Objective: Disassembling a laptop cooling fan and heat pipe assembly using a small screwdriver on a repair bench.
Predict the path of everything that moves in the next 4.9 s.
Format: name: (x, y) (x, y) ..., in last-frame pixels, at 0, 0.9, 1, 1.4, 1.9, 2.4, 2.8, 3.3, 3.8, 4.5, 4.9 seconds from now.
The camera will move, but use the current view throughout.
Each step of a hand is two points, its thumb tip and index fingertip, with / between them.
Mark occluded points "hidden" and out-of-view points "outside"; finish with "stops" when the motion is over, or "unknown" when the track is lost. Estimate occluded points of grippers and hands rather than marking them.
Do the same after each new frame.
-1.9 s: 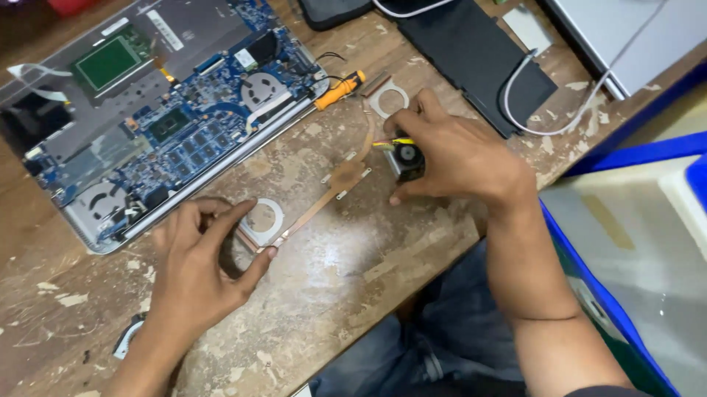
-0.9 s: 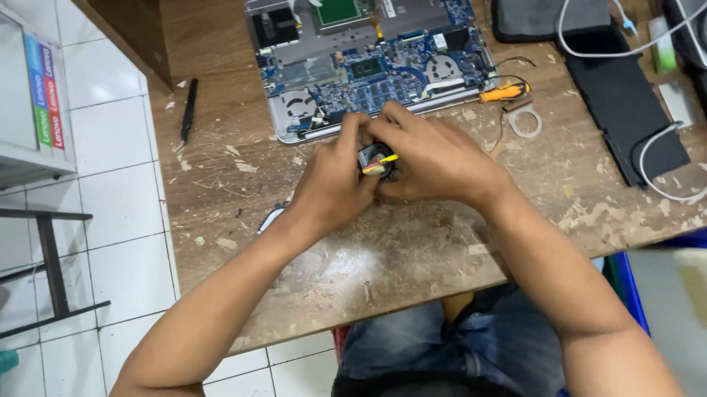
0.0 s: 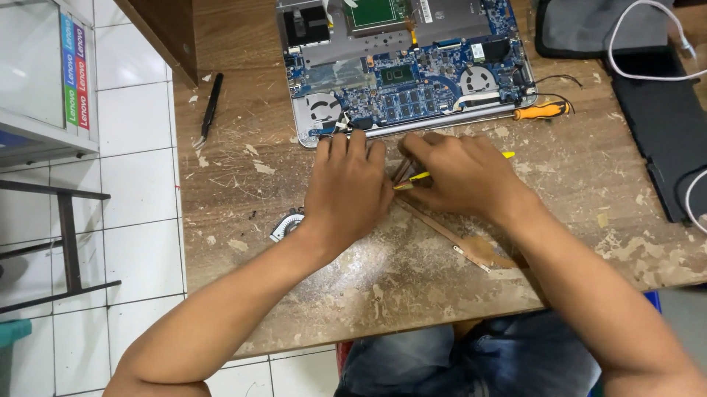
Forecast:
copper heat pipe assembly: (476, 250) (388, 261) (388, 260) (417, 266) stops
thin yellow-handled brush: (455, 168) (488, 148) (489, 148) (486, 158) (469, 161) (484, 161) (478, 162) (477, 160) (471, 160) (475, 158) (485, 156)
left hand: (382, 184)/(374, 156) (415, 205)/(413, 163) (414, 208)/(413, 165) (427, 202)/(414, 162) stops
right hand: (414, 198)/(413, 159) (466, 176)/(464, 146) (467, 181)/(465, 151) (463, 165)/(446, 164) (443, 172)/(438, 171) (467, 168)/(457, 167) (452, 169)/(445, 170) (458, 166)/(453, 168) (452, 172)/(445, 172) (455, 169)/(455, 172) (469, 168)/(471, 166)

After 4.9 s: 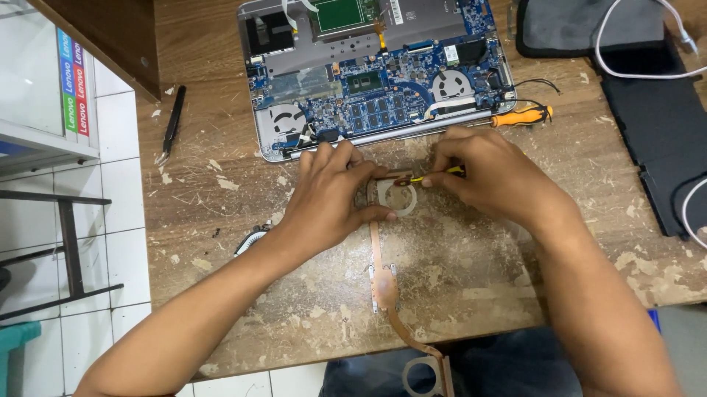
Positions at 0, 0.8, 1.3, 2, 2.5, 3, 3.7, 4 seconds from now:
thin yellow-handled brush: (454, 170) (467, 171) (433, 180) (436, 202) (465, 185) (448, 172) (434, 172) (436, 174)
left hand: (390, 219)/(380, 181) (389, 218)/(380, 179) (387, 216)/(379, 179) (386, 238)/(380, 179) stops
right hand: (438, 182)/(440, 180) (450, 184)/(451, 179) (411, 188)/(411, 191) (418, 209)/(423, 217) (455, 198)/(458, 200) (424, 179)/(429, 180) (408, 188)/(419, 186) (411, 189)/(423, 185)

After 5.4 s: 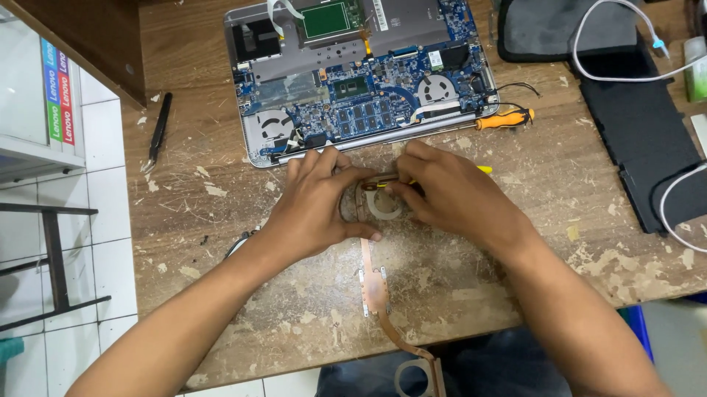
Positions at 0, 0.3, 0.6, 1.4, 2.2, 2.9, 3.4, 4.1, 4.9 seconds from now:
thin yellow-handled brush: (428, 179) (427, 181) (421, 179) (442, 170) (452, 169) (433, 173) (415, 181) (426, 177) (421, 186)
right hand: (402, 193)/(408, 189) (398, 193)/(408, 193) (393, 186)/(403, 185) (424, 182)/(430, 184) (423, 177)/(436, 180) (397, 186)/(411, 191) (377, 194)/(393, 194) (391, 195)/(404, 196) (394, 195)/(400, 200)

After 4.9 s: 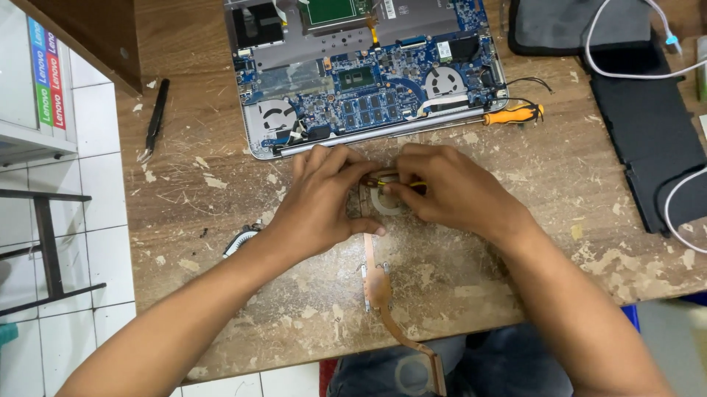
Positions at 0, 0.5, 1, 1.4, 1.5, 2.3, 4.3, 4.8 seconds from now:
thin yellow-handled brush: (426, 182) (434, 175) (429, 179) (439, 177) (442, 179) (453, 168) stops
right hand: (399, 191)/(405, 196) (400, 189)/(411, 186) (399, 187)/(412, 191) (401, 189)/(420, 191) (404, 194)/(421, 189) (415, 189)/(429, 182) (423, 180)/(429, 179) (423, 179)/(425, 178)

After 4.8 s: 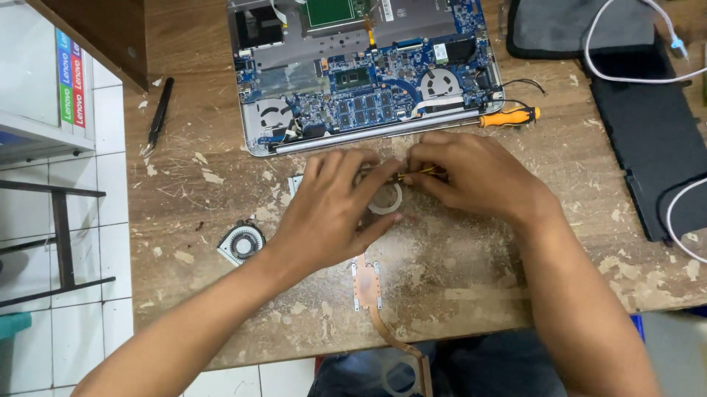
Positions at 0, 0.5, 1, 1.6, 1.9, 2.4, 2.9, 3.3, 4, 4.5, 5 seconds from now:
thin yellow-handled brush: (445, 170) (439, 169) (442, 171) (453, 164) (446, 164) (453, 158) (448, 161) (444, 159) (435, 166) (420, 176) (426, 173)
left hand: (403, 217)/(397, 160) (386, 211)/(378, 169) (387, 214)/(375, 169) (385, 211)/(376, 166) (387, 212)/(376, 166) (385, 212)/(376, 165) (389, 212)/(380, 164) (389, 213)/(379, 163) (386, 211)/(376, 165) stops
right hand: (413, 178)/(415, 177) (420, 181)/(409, 174) (422, 186)/(409, 179) (420, 183)/(421, 182) (415, 179)/(412, 177) (414, 179)/(420, 177) (415, 178)/(414, 172) (413, 174)/(411, 173) (400, 183)/(400, 180) (389, 192)/(390, 185) (390, 186)/(394, 178)

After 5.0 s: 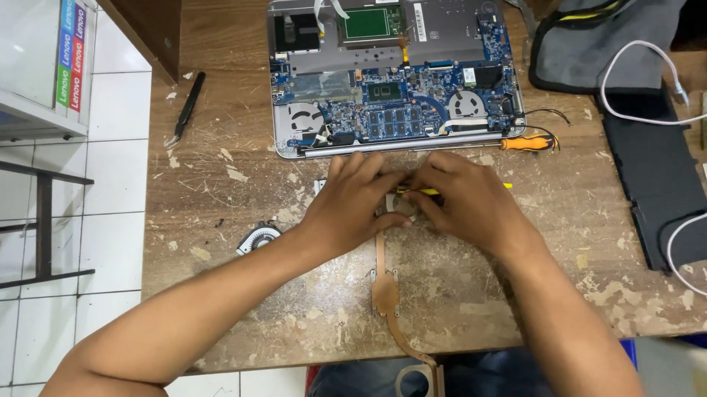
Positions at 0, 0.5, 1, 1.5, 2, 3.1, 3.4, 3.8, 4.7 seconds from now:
thin yellow-handled brush: (452, 190) (450, 189) (456, 189) (456, 193) (455, 196) (464, 200) (477, 195) (493, 193) (467, 183)
right hand: (415, 199)/(419, 192) (416, 199)/(420, 192) (415, 193)/(426, 197) (410, 198)/(419, 189) (416, 199)/(421, 195) (440, 203)/(439, 203) (453, 202)/(446, 203) (464, 197)/(459, 197) (435, 188)/(435, 185)

